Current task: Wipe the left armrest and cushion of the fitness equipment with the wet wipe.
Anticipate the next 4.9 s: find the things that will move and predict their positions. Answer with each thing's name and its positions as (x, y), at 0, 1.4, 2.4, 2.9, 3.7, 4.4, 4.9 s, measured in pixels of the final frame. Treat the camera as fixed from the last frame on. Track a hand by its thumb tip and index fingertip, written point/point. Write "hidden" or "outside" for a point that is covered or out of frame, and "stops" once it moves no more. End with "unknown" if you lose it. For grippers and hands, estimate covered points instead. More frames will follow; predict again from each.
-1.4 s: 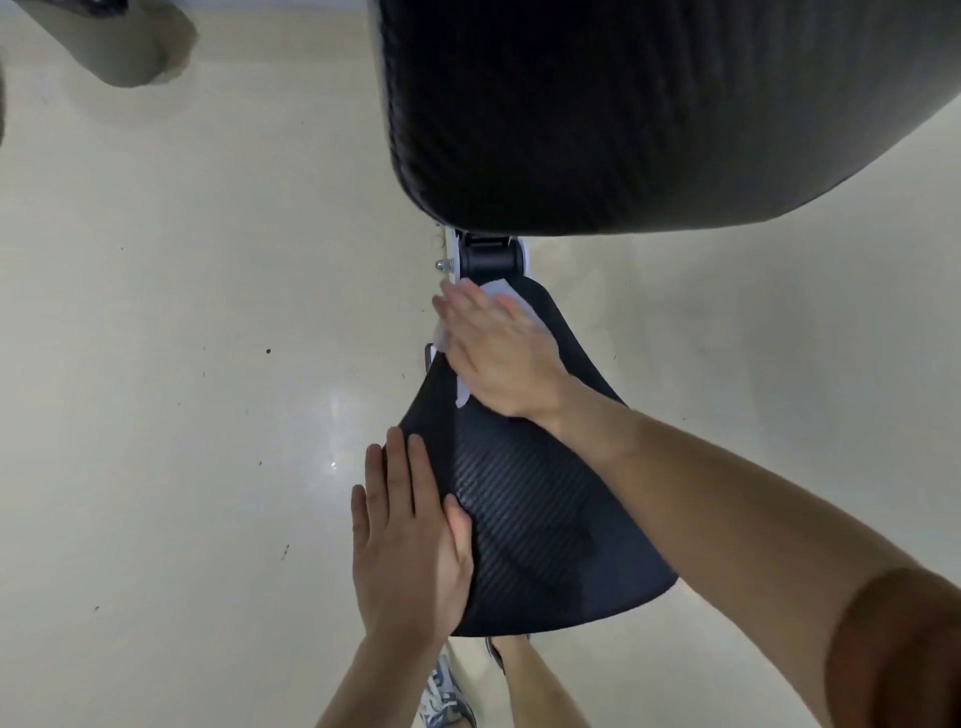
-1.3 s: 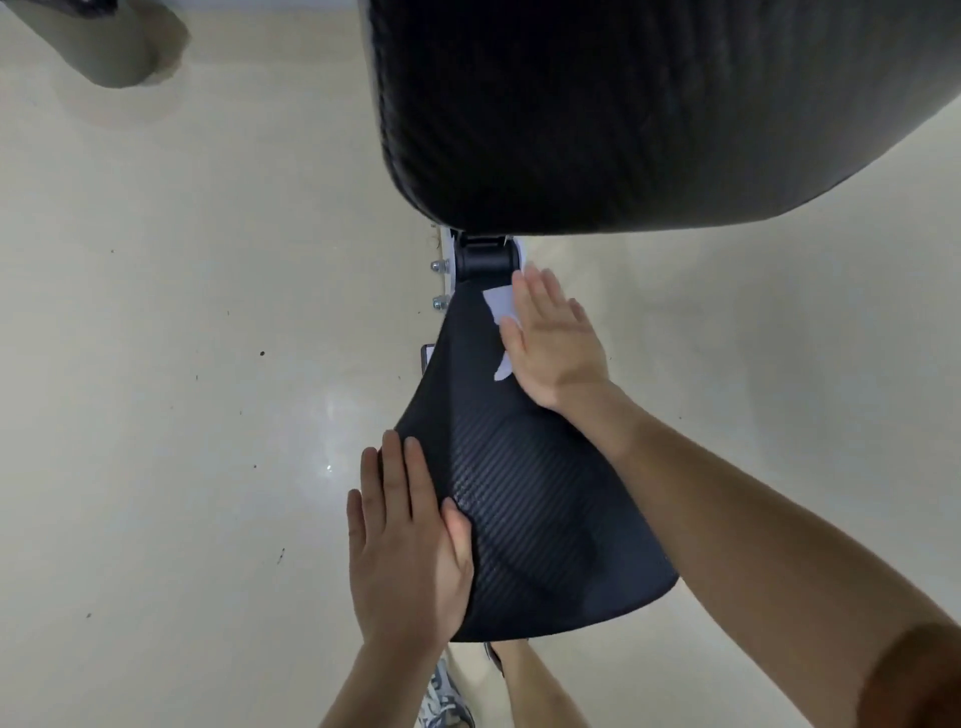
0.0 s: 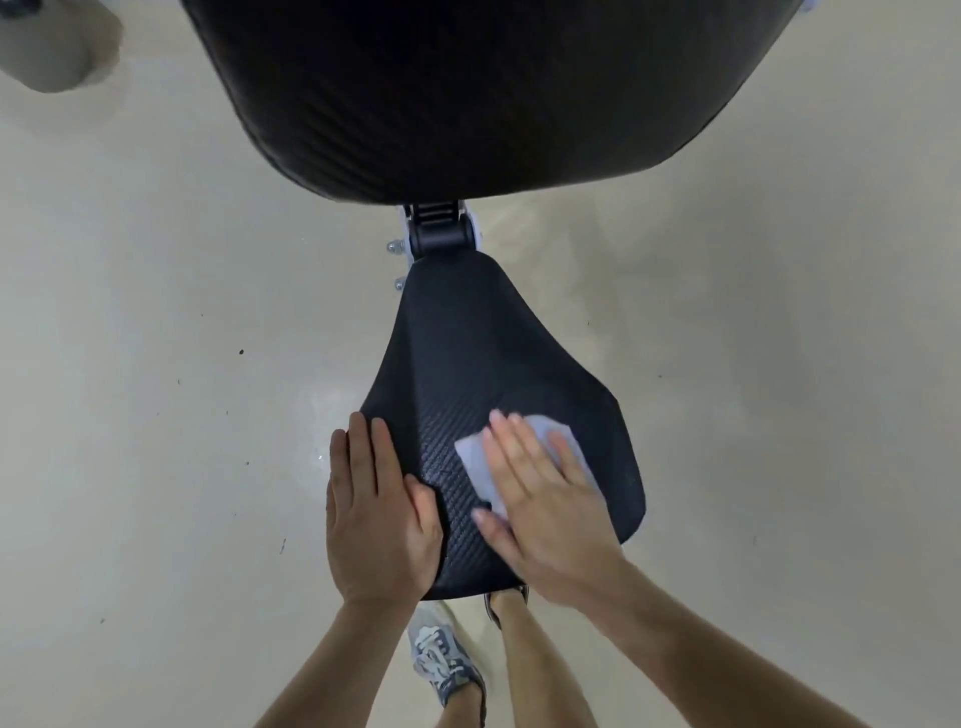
white wet wipe: (508, 458) (371, 449) (474, 353) (570, 413) (485, 422) (545, 378) (429, 514)
left hand: (401, 475)/(370, 430) (432, 477)/(390, 428) (524, 399)/(518, 352) (633, 468)/(621, 414) (395, 517)/(394, 466) (429, 521)/(400, 468) (384, 570)/(403, 519)
right hand: (484, 506)/(494, 435) (536, 445)/(532, 402) (567, 453)/(561, 417) (678, 471)/(698, 416) (456, 486)/(456, 421) (540, 401)/(555, 349) (421, 599)/(424, 549)

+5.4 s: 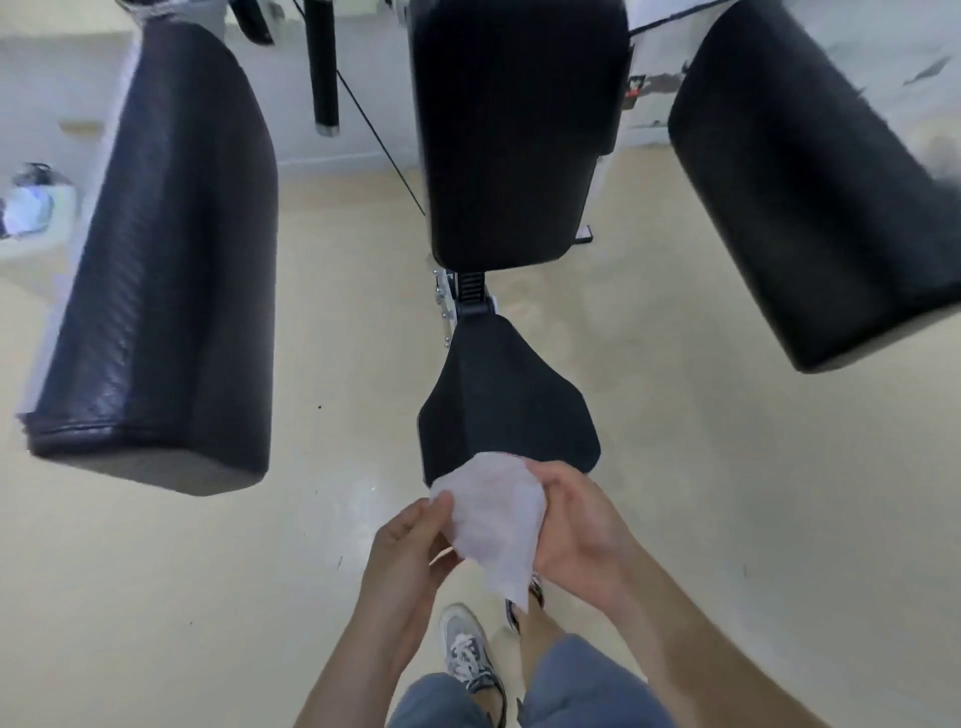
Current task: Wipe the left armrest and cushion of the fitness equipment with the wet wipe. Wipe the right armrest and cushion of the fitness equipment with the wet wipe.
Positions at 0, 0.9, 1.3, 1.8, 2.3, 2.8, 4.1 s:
white wet wipe: (493, 515) (883, 306) (915, 225) (869, 169) (722, 11) (783, 9) (874, 206)
left hand: (452, 498)/(477, 509) (717, 315)/(732, 335) outside/(873, 180) (944, 160)/(810, 135) outside/(689, 52) outside/(724, 3) (934, 169)/(791, 149)
right hand: (523, 460)/(474, 471) outside outside/(941, 171) (960, 117)/(941, 58) (905, 121)/(881, 71) (819, 35)/(806, 0) (890, 156)/(862, 108)

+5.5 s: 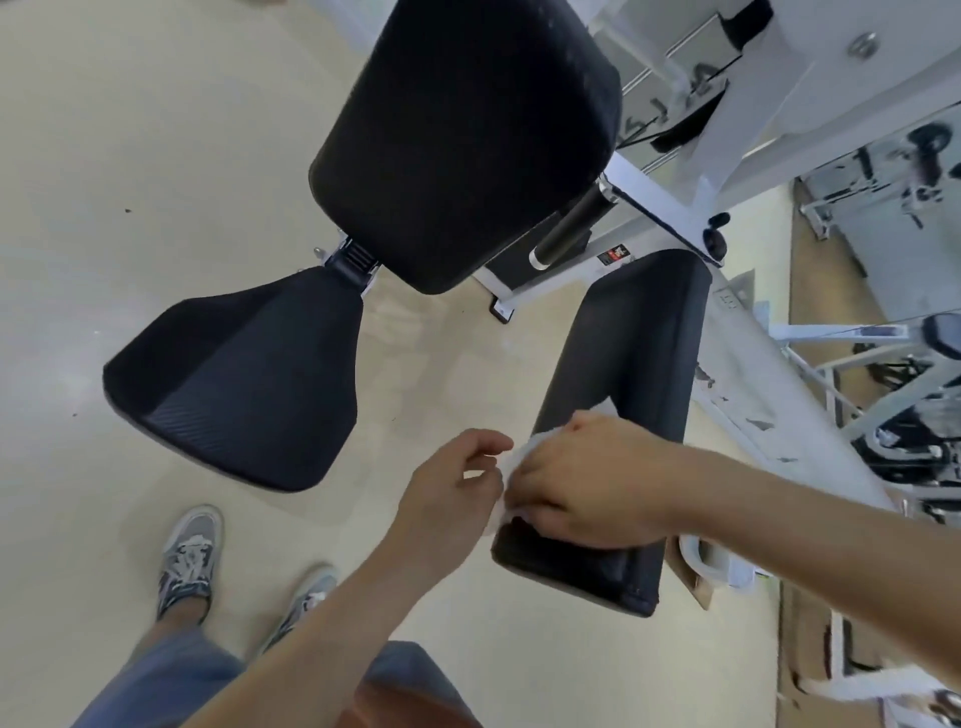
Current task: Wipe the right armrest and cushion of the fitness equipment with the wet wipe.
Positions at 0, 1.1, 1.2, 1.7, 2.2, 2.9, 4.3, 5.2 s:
white wet wipe: (538, 447) (571, 317) (589, 305) (617, 315) (634, 330) (664, 257) (675, 412) (639, 395)
left hand: (492, 474)/(520, 445) (513, 407)/(549, 383) (540, 404)/(571, 369) (569, 389)/(599, 355) (638, 395)/(672, 362) (677, 303)/(661, 263) (666, 409)/(687, 406) (681, 372)/(696, 349)
right hand: (517, 489)/(524, 493) (574, 338)/(587, 343) (578, 328)/(597, 339) (622, 342)/(615, 367) (641, 351)/(650, 304) (692, 267)/(698, 226) (675, 460)/(642, 418) (658, 384)/(668, 346)

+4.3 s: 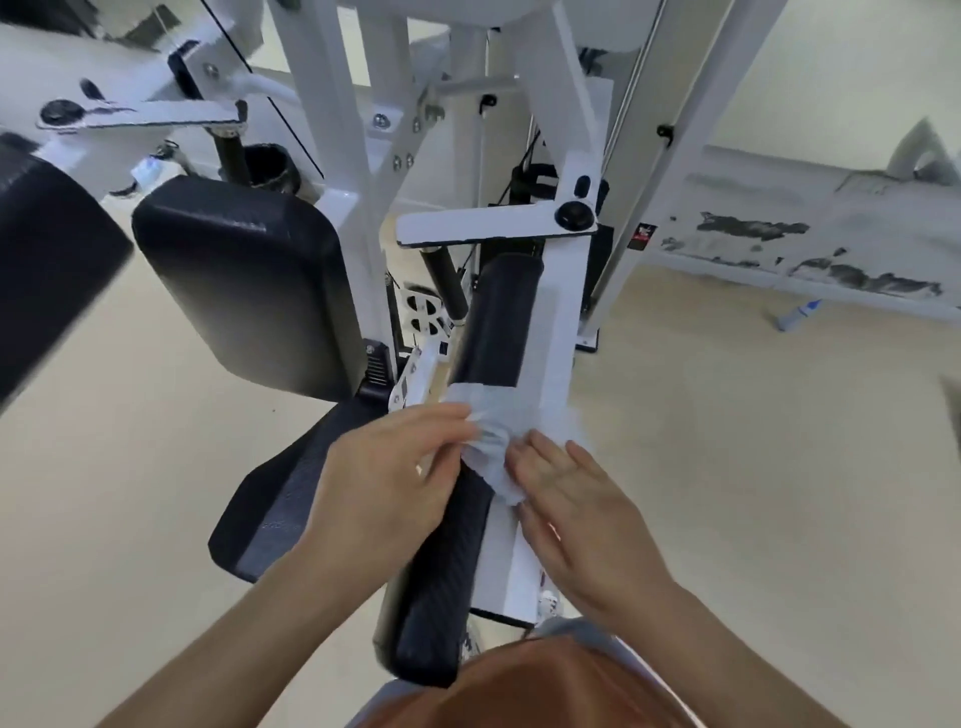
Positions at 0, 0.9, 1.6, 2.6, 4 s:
white wet wipe: (503, 432) (519, 417) (536, 380) (557, 155) (428, 223)
left hand: (458, 440)/(485, 427) (473, 392)/(504, 356) (484, 388)/(499, 347) (506, 294)/(514, 280) (446, 238)/(449, 225)
right hand: (525, 484)/(512, 444) (522, 400)/(541, 351) (546, 334)/(569, 322) (574, 178)/(560, 142) (478, 239)/(449, 229)

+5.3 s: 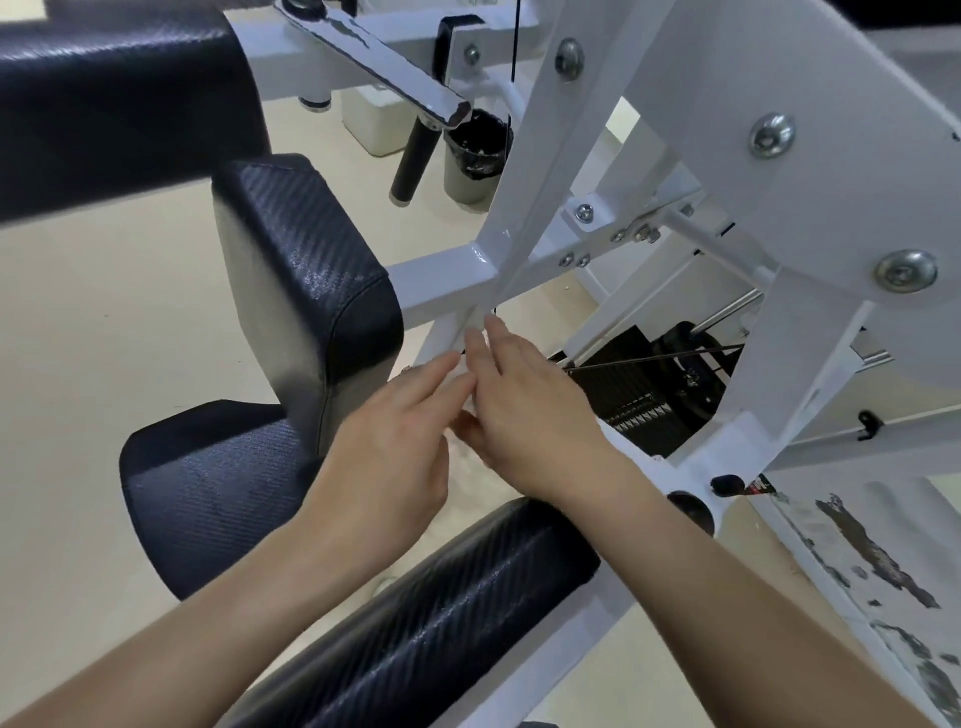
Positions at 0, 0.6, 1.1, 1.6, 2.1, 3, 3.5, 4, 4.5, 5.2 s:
white wet wipe: hidden hidden (507, 360) (602, 423) (729, 507) (765, 470) (741, 465) (735, 456) (734, 457) (711, 491)
left hand: (424, 427)/(470, 373) (452, 436)/(488, 360) (494, 437)/(511, 391) (506, 436)/(523, 395) (652, 462)/(667, 403) (763, 448)/(710, 412) (710, 489)/(691, 470) (754, 500)/(715, 450) (752, 491)/(704, 474) (713, 456)/(718, 467)
right hand: (450, 401)/(473, 322) (455, 397)/(483, 315) (503, 414)/(535, 347) (576, 462)/(603, 412) (784, 514)/(722, 500) (803, 494)/(792, 453) (776, 474)/(736, 511) (737, 440)/(710, 446) (727, 466)/(725, 449) (690, 573)/(696, 492)

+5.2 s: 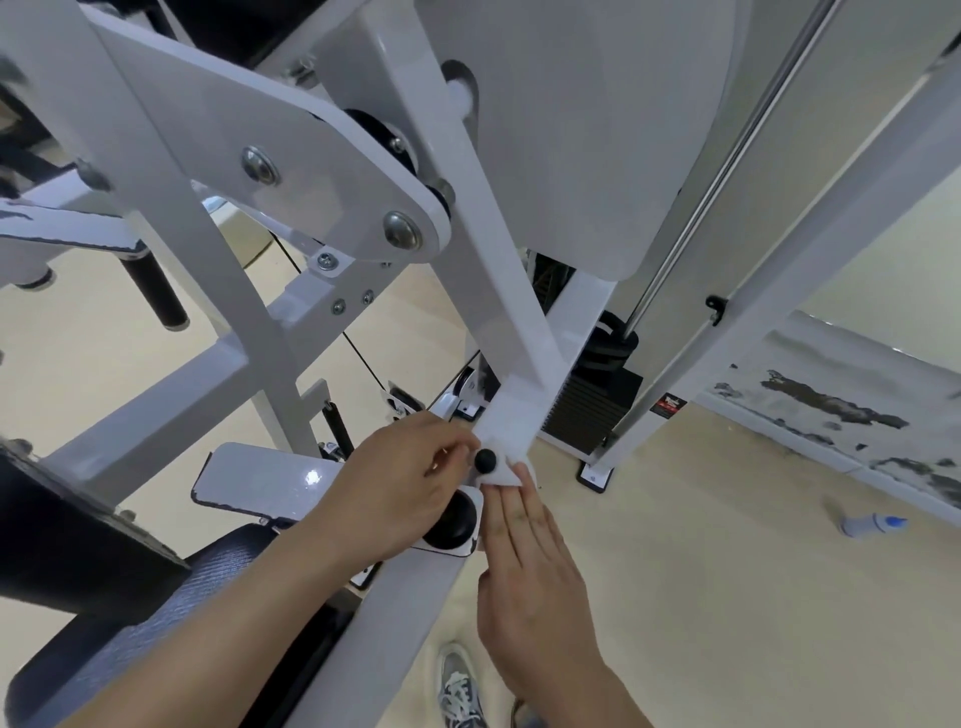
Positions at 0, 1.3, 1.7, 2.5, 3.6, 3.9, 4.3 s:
white wet wipe: (502, 465) (577, 309) (608, 277) (615, 284) (541, 406) (448, 327) (480, 347)
left hand: (461, 439)/(485, 443) (567, 395)/(603, 354) (620, 337)/(621, 265) (607, 342)/(620, 266) (483, 431)/(516, 408) (486, 465)/(460, 389) (473, 395)/(465, 325)
right hand: (509, 555)/(489, 473) (570, 386)/(555, 342) (619, 339)/(609, 341) (616, 269)/(604, 290) (551, 347)/(541, 316) (456, 277)/(503, 192) (463, 311)/(501, 226)

